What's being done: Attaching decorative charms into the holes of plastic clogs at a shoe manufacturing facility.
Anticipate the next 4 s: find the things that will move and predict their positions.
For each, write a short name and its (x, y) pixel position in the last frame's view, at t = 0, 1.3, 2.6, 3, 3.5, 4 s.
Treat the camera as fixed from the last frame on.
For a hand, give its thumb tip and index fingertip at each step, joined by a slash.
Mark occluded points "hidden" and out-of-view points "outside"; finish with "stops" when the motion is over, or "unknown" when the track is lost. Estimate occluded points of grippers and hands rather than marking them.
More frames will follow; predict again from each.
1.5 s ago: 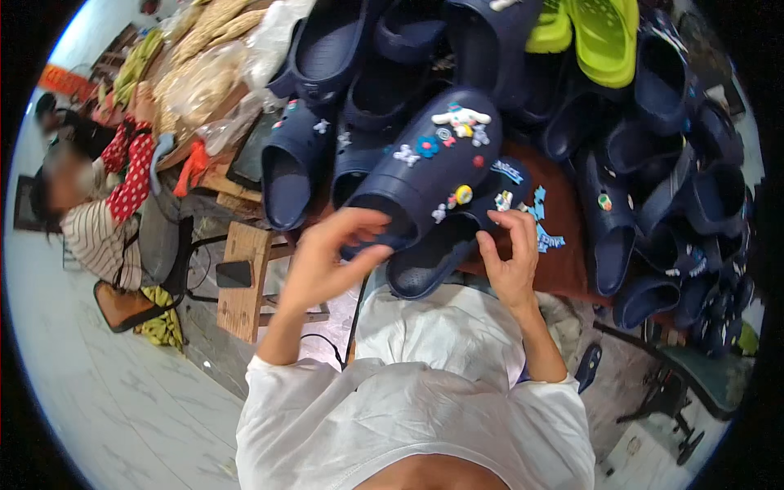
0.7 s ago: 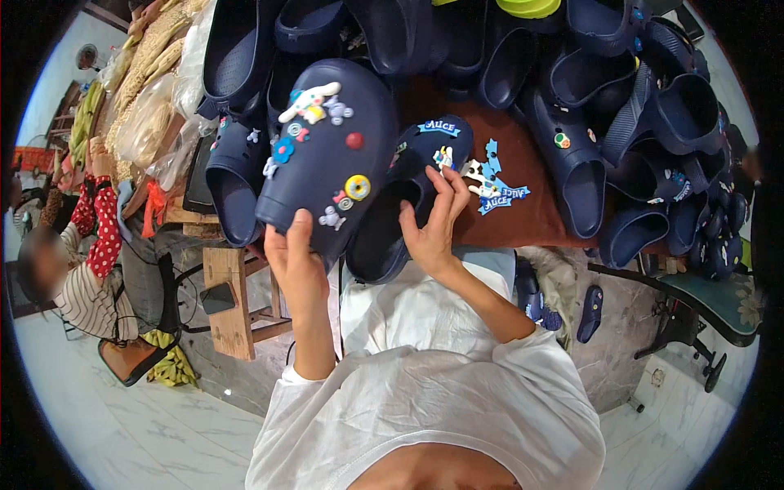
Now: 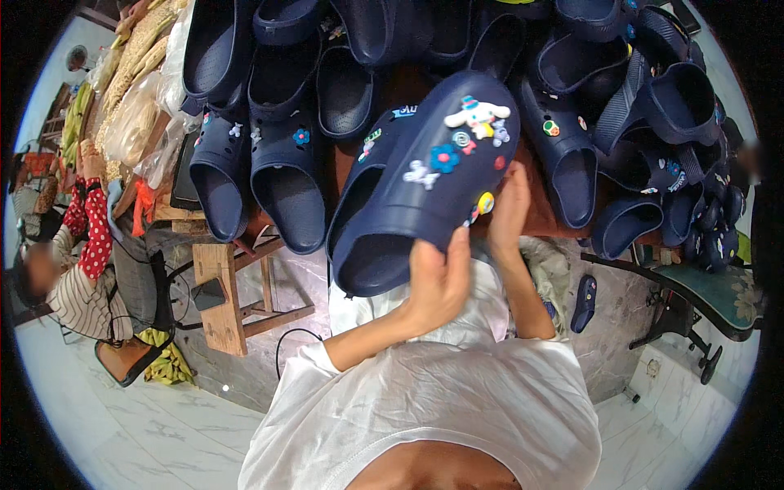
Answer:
white cartoon dog charm: (475, 114) (490, 123) (493, 136) (497, 137) (510, 153) (510, 153)
blue flower charm: (445, 158) (445, 158) (476, 164) (480, 152) hidden hidden
left hand: (464, 234)/(459, 208) (477, 192)/(467, 174) (485, 196)/(477, 177) (482, 194)/(475, 171) (469, 209)/(466, 186) (471, 276)/(469, 240)
right hand: (505, 175)/(496, 156) (476, 132)/(494, 121) (455, 176)/(488, 152) (477, 160)/(486, 149) (456, 182)/(484, 174) (463, 172)/(474, 165)

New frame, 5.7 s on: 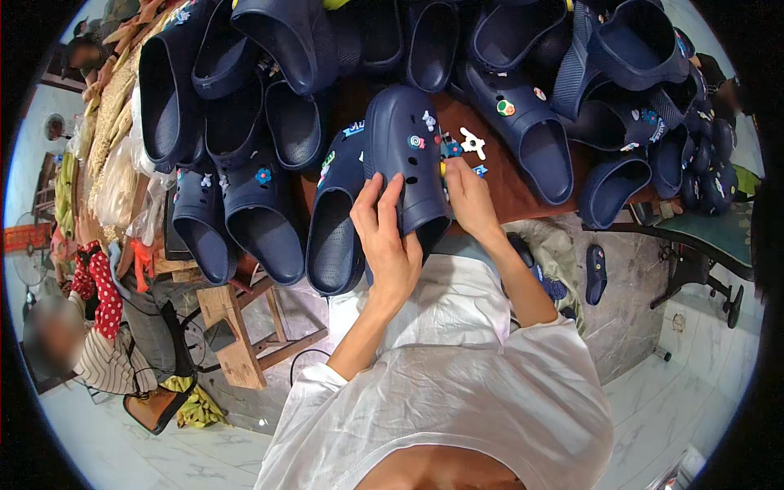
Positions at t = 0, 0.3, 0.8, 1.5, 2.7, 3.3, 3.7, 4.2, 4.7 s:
navy clog with lollipop, bear and red charms: (405, 169) (405, 166) (404, 167) (405, 169) (408, 170) (403, 164) (415, 167) (412, 168) (380, 216)
left hand: (396, 229)/(399, 178) (398, 224)/(397, 175) (400, 225)/(401, 177) (398, 229)/(398, 175) (397, 235)/(408, 179) (403, 228)/(413, 174) (412, 221)/(423, 176) (433, 225)/(453, 182) (358, 233)/(370, 186)
right hand: (446, 167)/(443, 170) (447, 164)/(438, 173) (449, 166)/(442, 170) (446, 148)/(440, 150) (457, 140)/(451, 141) (453, 173)/(451, 175) (470, 145)/(463, 142) (443, 137)/(459, 121) (472, 131)/(464, 126)

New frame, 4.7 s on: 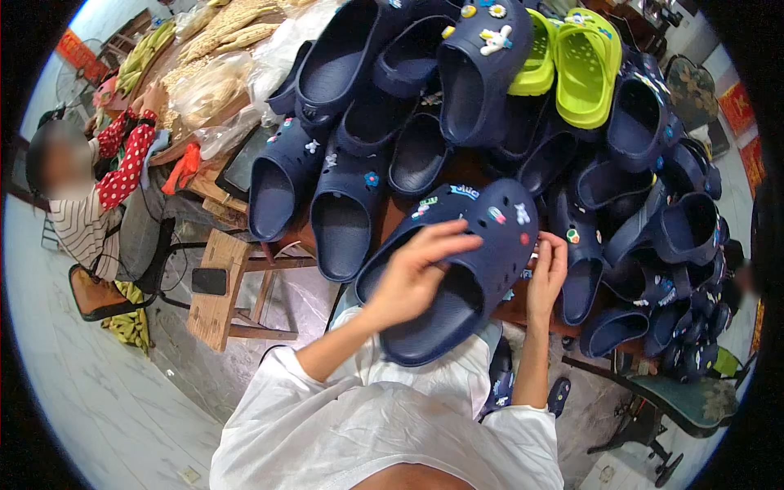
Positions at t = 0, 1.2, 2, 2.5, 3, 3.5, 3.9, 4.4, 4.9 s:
navy clog with lollipop, bear and red charms: (466, 269) (377, 186) (381, 186) (385, 183) (395, 181) (394, 182) (397, 186) (396, 187) (392, 193)
navy clog with daisy and yellow charms: (481, 69) (481, 69) (481, 69) (480, 108) (496, 51) (482, 35) (521, 91) (565, 293) (537, 313)
left hand: (437, 273)/(474, 243) (333, 182)/(368, 150) (339, 194)/(377, 152) (341, 192)/(379, 151) (353, 185)/(388, 146) (354, 182)/(389, 143) (355, 185)/(389, 144) (365, 182)/(384, 143) (393, 232)/(400, 184)
right hand: (545, 241)/(539, 234) (435, 258)/(461, 220) (459, 223)/(484, 198) (460, 185)/(479, 185) (503, 116)/(502, 119) (458, 91)/(482, 89) (514, 159)/(521, 154) (528, 320)/(526, 299) (509, 360)/(517, 334)

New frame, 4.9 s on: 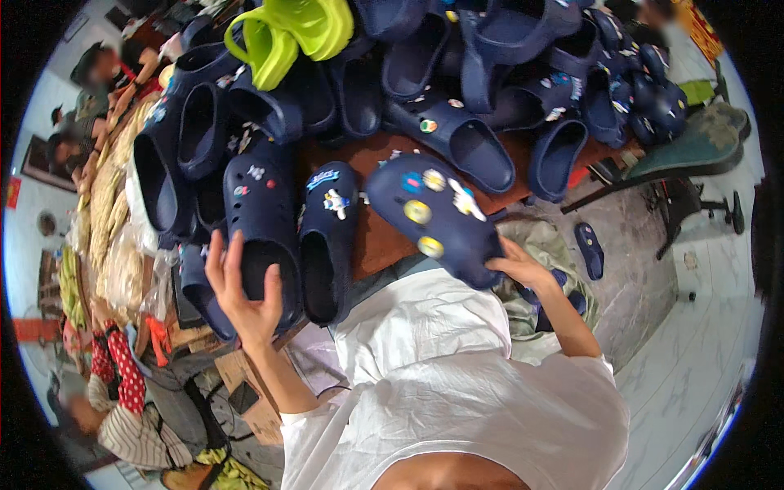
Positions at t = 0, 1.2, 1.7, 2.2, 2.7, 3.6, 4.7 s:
navy clog with lollipop, bear and red charms: (263, 233) (263, 233) (263, 233) (263, 233) (263, 233) (263, 233) (274, 246)
navy clog with Alice banner charm: (328, 241) (328, 241) (325, 235) (329, 221) (334, 224) (335, 227) (341, 222)
navy clog with daisy and yellow charms: (435, 218) (563, 301) hidden hidden hidden hidden hidden
pair of lime green clogs: (292, 33) (292, 33) (292, 33) (292, 33) (292, 33) (293, 16) (372, 92)
left hand: (270, 264)/(238, 233) (351, 281)/(348, 259) (357, 263)/(329, 237) (339, 217)/(342, 216) (345, 222)/(346, 221) (365, 259)/(339, 237) (309, 265)/(329, 244)
right hand: (487, 265)/(479, 237) (566, 325)/(558, 325) (543, 302)/(540, 302) (453, 252)/(448, 249) (355, 134)/(351, 115) (277, 41)/(295, 9) (390, 141)/(397, 103)

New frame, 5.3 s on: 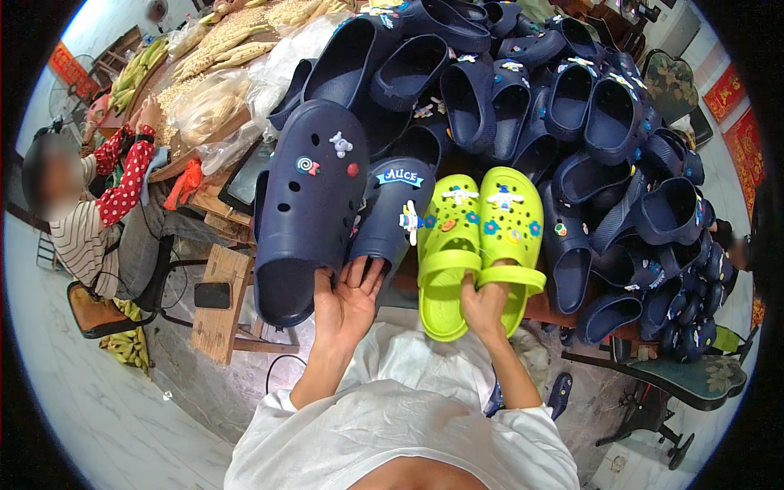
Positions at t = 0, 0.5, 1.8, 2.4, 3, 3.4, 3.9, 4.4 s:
navy clog with lollipop, bear and red charms: (309, 208) (331, 205) (416, 167) (416, 172) (414, 184) (434, 174) (463, 102) (487, 107)
navy clog with Alice banner charm: (390, 223) (408, 228) (474, 223) (467, 226) (478, 227) (506, 251) (542, 99) (545, 86)
pair of lime green clogs: (480, 249) (475, 248) (531, 255) stops
left hand: (317, 262)/(354, 253) (331, 256)/(375, 248) (413, 195)/(459, 186) (384, 213)/(366, 176) (369, 193)/(375, 167) (379, 176)/(389, 150) (426, 73)/(436, 51) (486, 58)/(498, 45)
right hand: (470, 274)/(489, 251) (460, 271)/(477, 260) (464, 234)/(530, 191) (434, 304)/(493, 259) (464, 290)/(490, 250) (507, 315)/(506, 273) (559, 128)/(567, 111) (544, 111)/(569, 97)

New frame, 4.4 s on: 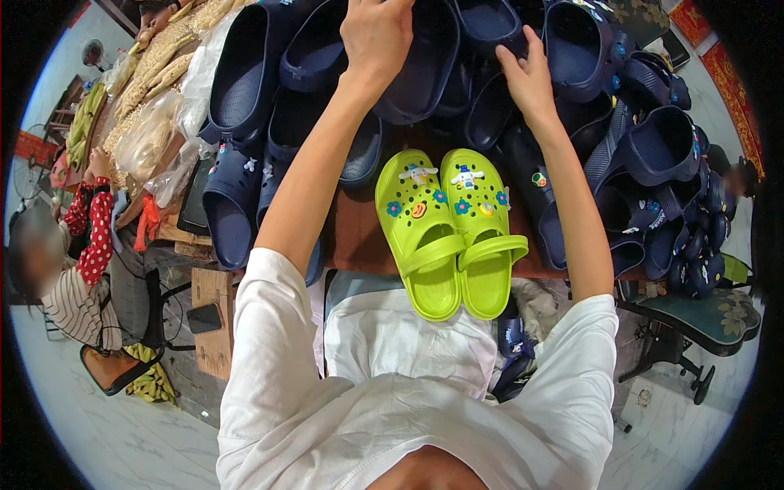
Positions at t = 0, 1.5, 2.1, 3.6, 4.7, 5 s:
navy clog with lollipop, bear and red charms: (419, 59) (438, 244) stops
pair of lime green clogs: (448, 233) (448, 244) (444, 234) (396, 266) (239, 193) (243, 190)
left hand: (406, 2)/outside (448, 117)/(424, 73) (421, 263)/(431, 227) (415, 288)/(392, 252) (245, 189)/(222, 170) (257, 195)/(237, 176)
right hand: (496, 48)/(524, 28) (490, 242)/(494, 215) (495, 245)/(493, 215) (447, 280)/(443, 271) (255, 173)/(236, 160) (254, 204)/(244, 168)

